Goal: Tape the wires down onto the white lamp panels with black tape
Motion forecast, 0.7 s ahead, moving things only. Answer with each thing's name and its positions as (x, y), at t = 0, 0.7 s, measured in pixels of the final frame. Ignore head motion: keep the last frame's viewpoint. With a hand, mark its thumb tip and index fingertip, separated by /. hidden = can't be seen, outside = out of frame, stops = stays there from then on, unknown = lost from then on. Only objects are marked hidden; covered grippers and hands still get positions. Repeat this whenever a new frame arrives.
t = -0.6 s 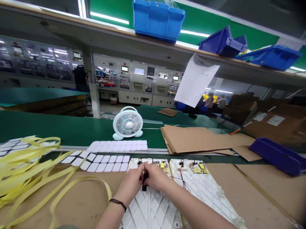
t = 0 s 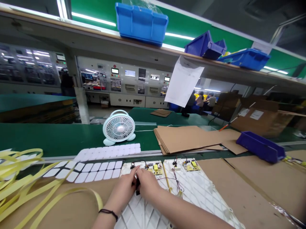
left hand: (131, 186)/(139, 167) (136, 179)/(139, 182)

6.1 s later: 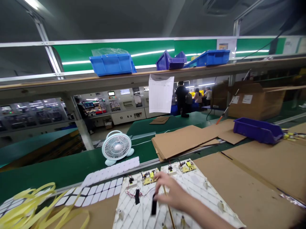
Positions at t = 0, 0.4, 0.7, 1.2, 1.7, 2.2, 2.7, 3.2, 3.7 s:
black tape strip: (154, 205) (195, 153) (189, 153) (170, 156) (176, 154) (173, 162) (175, 163) (175, 164) (177, 162)
red and black wires: hidden (174, 181) (174, 181) (178, 166) (178, 163) (177, 166) (165, 181) (162, 183) (165, 180)
right hand: (156, 199)/(156, 197) (193, 162)/(194, 154) (189, 162)/(189, 153) (176, 179)/(172, 156) (177, 172)/(174, 156) (176, 177)/(173, 163) (176, 176)/(177, 164) (175, 176)/(176, 164) (177, 174)/(178, 163)

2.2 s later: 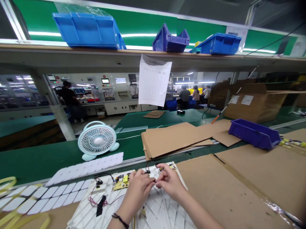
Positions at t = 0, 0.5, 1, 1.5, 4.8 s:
red and black wires: (155, 183) (134, 203) (129, 207) (135, 201) hidden
left hand: (156, 182)/(158, 183) (157, 191)/(155, 189) (158, 191)/(155, 193) (158, 193)/(155, 197) (160, 194)/(160, 176)
right hand: (158, 185)/(157, 167) (158, 185)/(161, 168) (156, 185)/(161, 169) (159, 182)/(163, 167) unknown

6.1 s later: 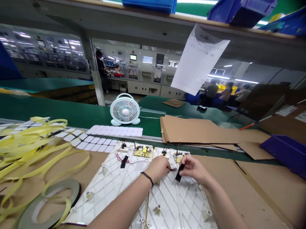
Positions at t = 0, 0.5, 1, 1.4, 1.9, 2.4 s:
black tape strip: (180, 172) (172, 172) (171, 170) (171, 169) (172, 166) (171, 166)
right hand: (180, 174)/(184, 165) (174, 173)/(174, 166) (176, 173)/(173, 165) (174, 173)/(173, 163) (175, 174)/(172, 161) (183, 168)/(177, 169)

